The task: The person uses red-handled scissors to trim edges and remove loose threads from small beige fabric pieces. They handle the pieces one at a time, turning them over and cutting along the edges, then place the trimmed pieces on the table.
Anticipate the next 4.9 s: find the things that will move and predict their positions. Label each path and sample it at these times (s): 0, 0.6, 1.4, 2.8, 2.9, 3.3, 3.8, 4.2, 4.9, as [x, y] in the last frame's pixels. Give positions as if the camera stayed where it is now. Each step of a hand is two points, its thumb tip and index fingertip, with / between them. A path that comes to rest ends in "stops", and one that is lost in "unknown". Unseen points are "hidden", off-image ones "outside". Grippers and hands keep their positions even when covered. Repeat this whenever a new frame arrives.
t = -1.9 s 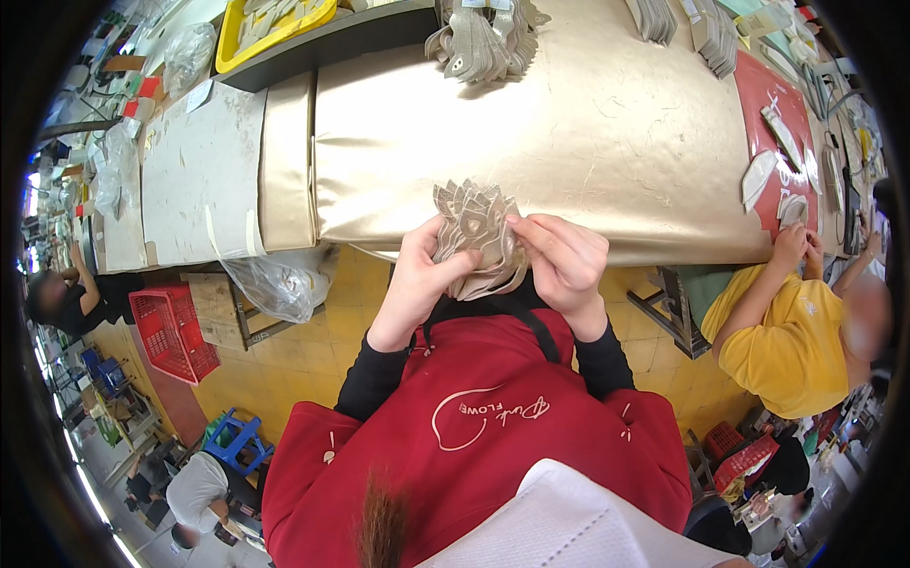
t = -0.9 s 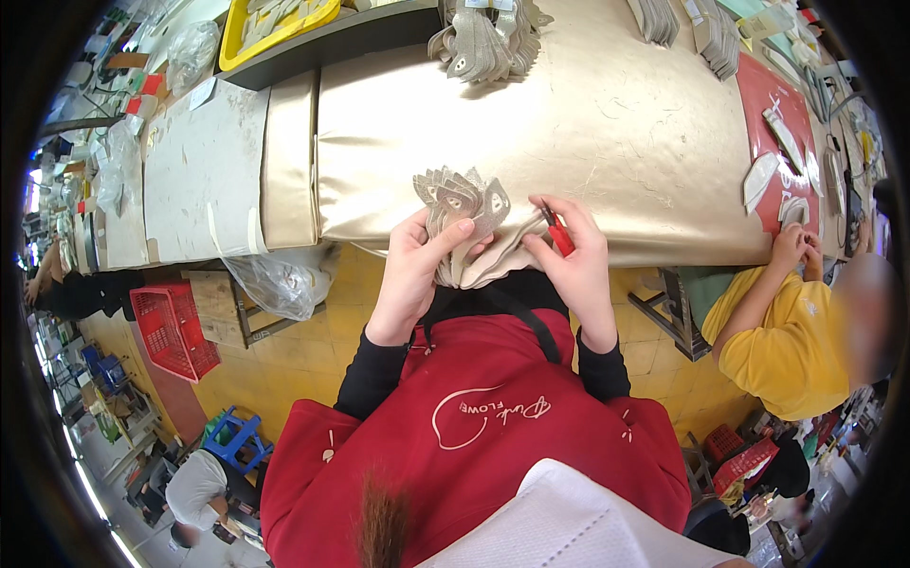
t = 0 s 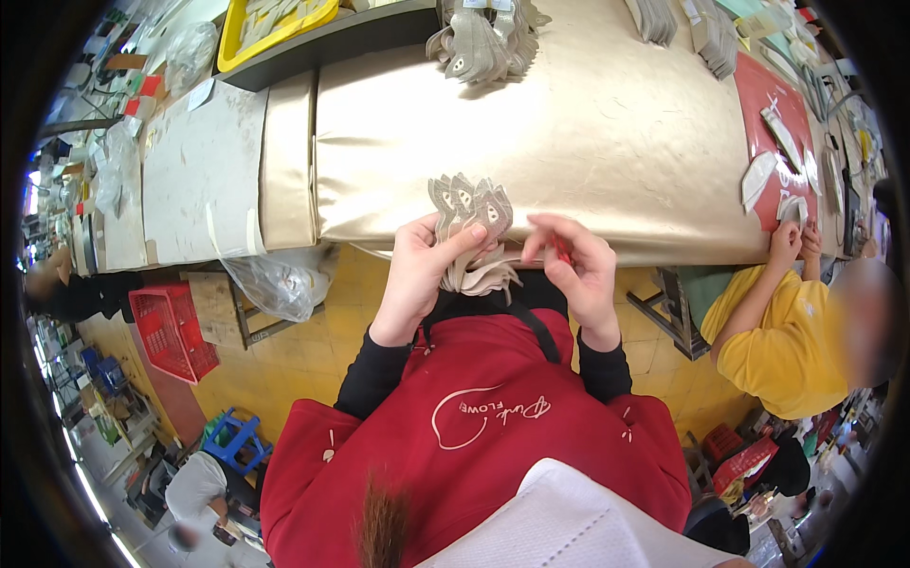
red-handled thread snips: [560, 251] [535, 217] [538, 219] [551, 230] [551, 228] [539, 234] [557, 226] [528, 225] [536, 231]
left hand: [478, 224]/[484, 216] [492, 236]/[487, 223] [498, 238]/[490, 224] [474, 227]/[469, 206] [475, 227]/[469, 206] [477, 232]/[464, 200] [482, 236]/[468, 198] [493, 247]/[476, 211] [493, 260]/[483, 215]
right hand: [535, 264]/[527, 221] [522, 226]/[510, 193] [530, 231]/[507, 200] [513, 230]/[520, 231] [517, 225]/[522, 232] [507, 229]/[511, 205] [534, 220]/[539, 189] [535, 228]/[524, 215] [536, 246]/[506, 230]

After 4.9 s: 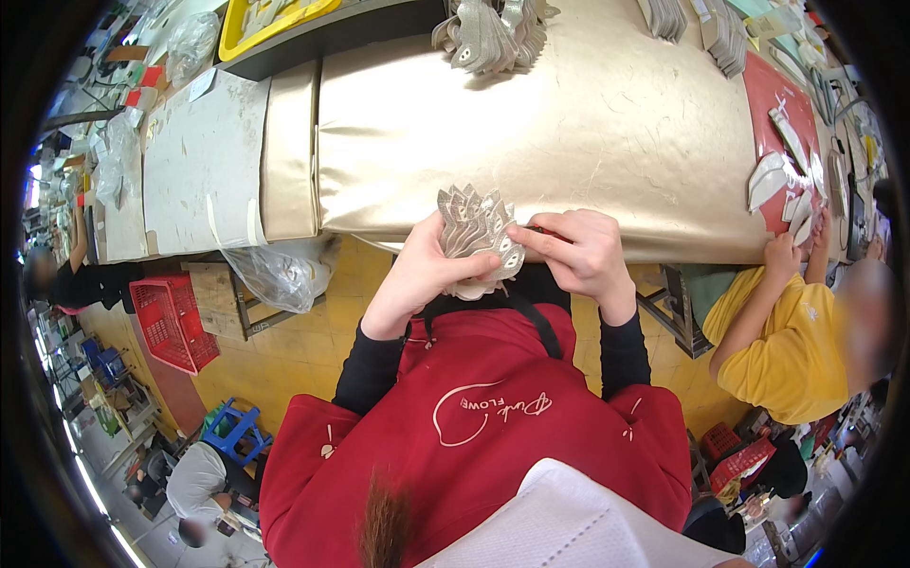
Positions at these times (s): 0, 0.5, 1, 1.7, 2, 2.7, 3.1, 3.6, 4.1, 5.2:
red-handled thread snips: [542, 231] [543, 230] [531, 236] [532, 235] [534, 239] [536, 236] [534, 233] [533, 230] [572, 222] [521, 232]
left hand: [497, 260]/[488, 214] [491, 238]/[488, 215] [495, 246]/[488, 225] [496, 244]/[488, 222] [495, 247]/[488, 226] [491, 238]/[491, 231] [490, 241]/[493, 234] [491, 243]/[492, 233] [483, 240]/[490, 231] [493, 245]/[486, 242]
right hand: [541, 247]/[512, 231] [549, 235]/[533, 221] [530, 239]/[531, 229] [533, 238]/[532, 228] [532, 240]/[531, 231] [534, 239]/[530, 227] [527, 243]/[499, 222] [527, 245]/[496, 226] [547, 223]/[549, 194] [514, 236]/[511, 221]

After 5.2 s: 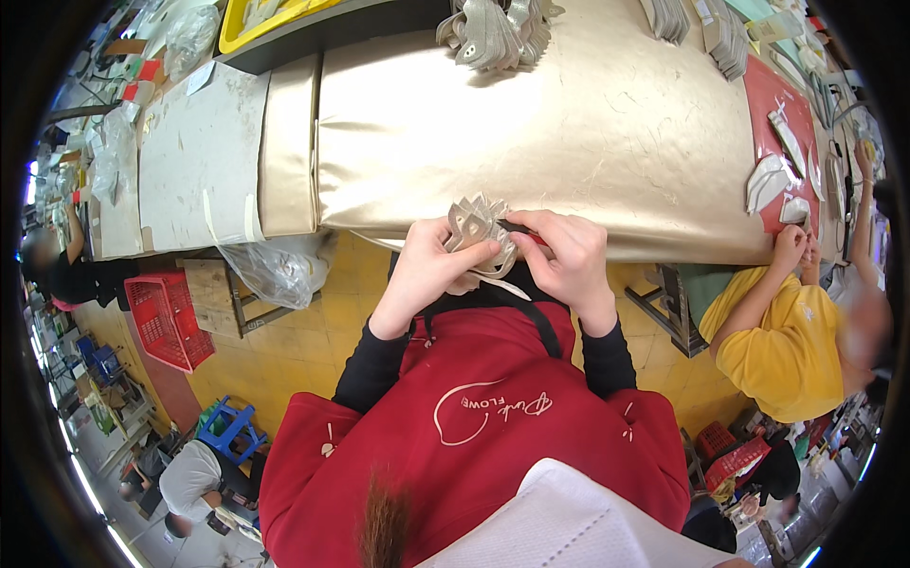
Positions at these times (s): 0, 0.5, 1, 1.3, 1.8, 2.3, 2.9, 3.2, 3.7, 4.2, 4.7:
red-handled thread snips: [523, 230] [525, 231] [531, 232] [549, 228] [579, 223] [561, 228] [530, 237] [543, 234] [564, 230] [526, 223] [526, 226]
left hand: [495, 243]/[488, 239] [493, 246]/[491, 246] [493, 239]/[496, 241] [493, 241]/[494, 245] [487, 239]/[493, 230] [493, 242]/[494, 227] [492, 238]/[494, 224] [490, 240]/[492, 228] [479, 216]/[503, 214] [492, 232]/[497, 223] [495, 237]/[495, 234]
right hand: [517, 234]/[514, 219] [520, 233]/[519, 222] [524, 233]/[518, 216] [527, 237]/[510, 220] [561, 215]/[563, 185] [545, 231]/[538, 199] [536, 241]/[518, 217] [538, 244]/[518, 222] [550, 226]/[547, 208] [523, 229]/[522, 213] [526, 230]/[523, 219]

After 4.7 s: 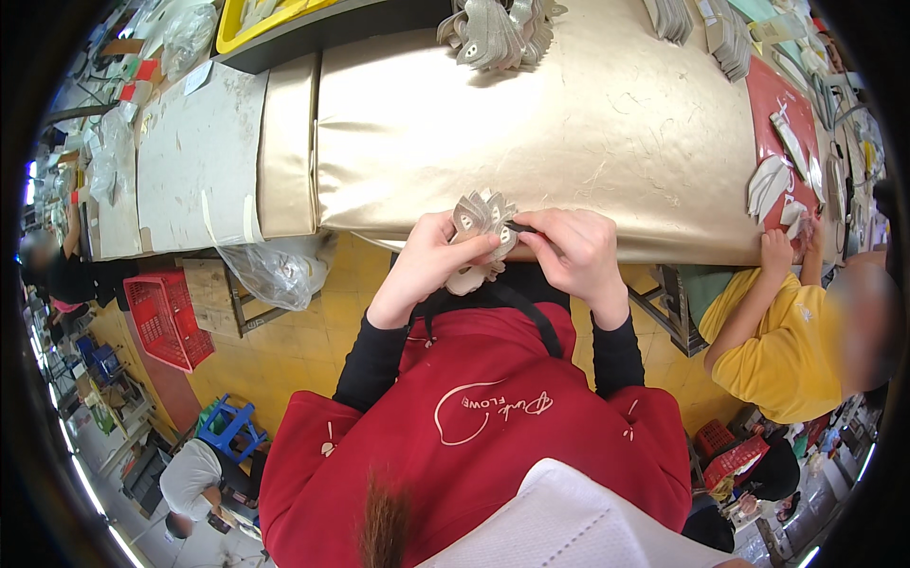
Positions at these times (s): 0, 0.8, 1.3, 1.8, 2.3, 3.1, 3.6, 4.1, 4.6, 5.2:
red-handled thread snips: [528, 229] [531, 233] [551, 219] [545, 238] [545, 234] [537, 231] [537, 231] [536, 237] [534, 232] [517, 223]
left hand: [496, 239]/[496, 236] [500, 245]/[498, 243] [497, 243]/[498, 235] [486, 222]/[502, 212] [493, 221]/[514, 215] [505, 231]/[502, 219] [505, 234]/[502, 218] [503, 242]/[502, 218] [501, 235]/[504, 220] [500, 227]/[506, 218]
right hand: [528, 233]/[524, 221] [529, 236]/[527, 225] [544, 221]/[544, 210] [531, 238]/[533, 216] [528, 231]/[528, 209] [537, 232]/[536, 221] [538, 236]/[537, 225] [536, 241]/[535, 231] [536, 236]/[535, 224] [529, 229]/[515, 208]

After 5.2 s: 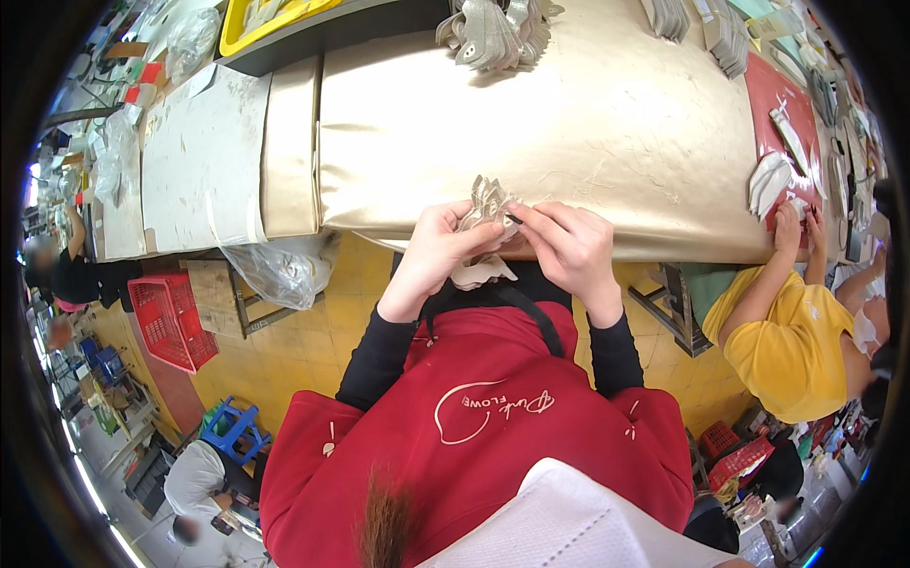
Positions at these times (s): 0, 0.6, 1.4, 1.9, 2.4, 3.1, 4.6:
red-handled thread snips: [518, 220] hidden hidden [522, 224] [529, 230] [540, 241] [552, 247]
left hand: [500, 225]/[507, 216] [504, 227]/[509, 216] [506, 251]/[500, 229] [509, 259]/[506, 236] [503, 260]/[503, 240] [497, 226]/[508, 213] [502, 228]/[515, 221]
right hand: [529, 226]/[515, 205] [531, 224]/[514, 211] [538, 229]/[521, 210] [541, 233]/[516, 211] [538, 236]/[512, 218] [532, 242]/[530, 212] [531, 247]/[536, 218]

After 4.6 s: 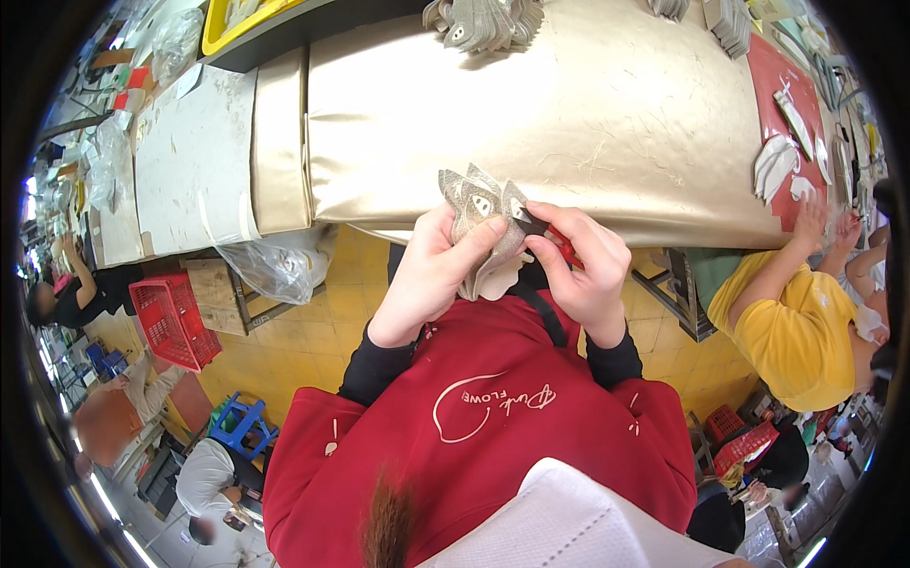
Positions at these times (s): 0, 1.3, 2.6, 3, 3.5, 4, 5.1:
bundle of beige fabric pieces: [488, 230] [489, 229] [487, 229] [482, 223] [496, 232] [482, 214] [493, 212]
red-handled thread snips: [550, 236] hidden [580, 217] [580, 215] [544, 207] [551, 194] [583, 198]
left hand: [496, 218]/[511, 209] [498, 218]/[520, 210] [495, 221]/[504, 191] [483, 208]/[496, 190] [493, 231]/[499, 226] [467, 187]/[480, 181] [496, 194]/[500, 194]
right hand: [528, 236]/[532, 206] [557, 214]/[553, 187] [552, 203]/[548, 211] [553, 201]/[548, 206] [517, 203]/[520, 207] [524, 185]/[521, 190] [547, 185]/[548, 171]

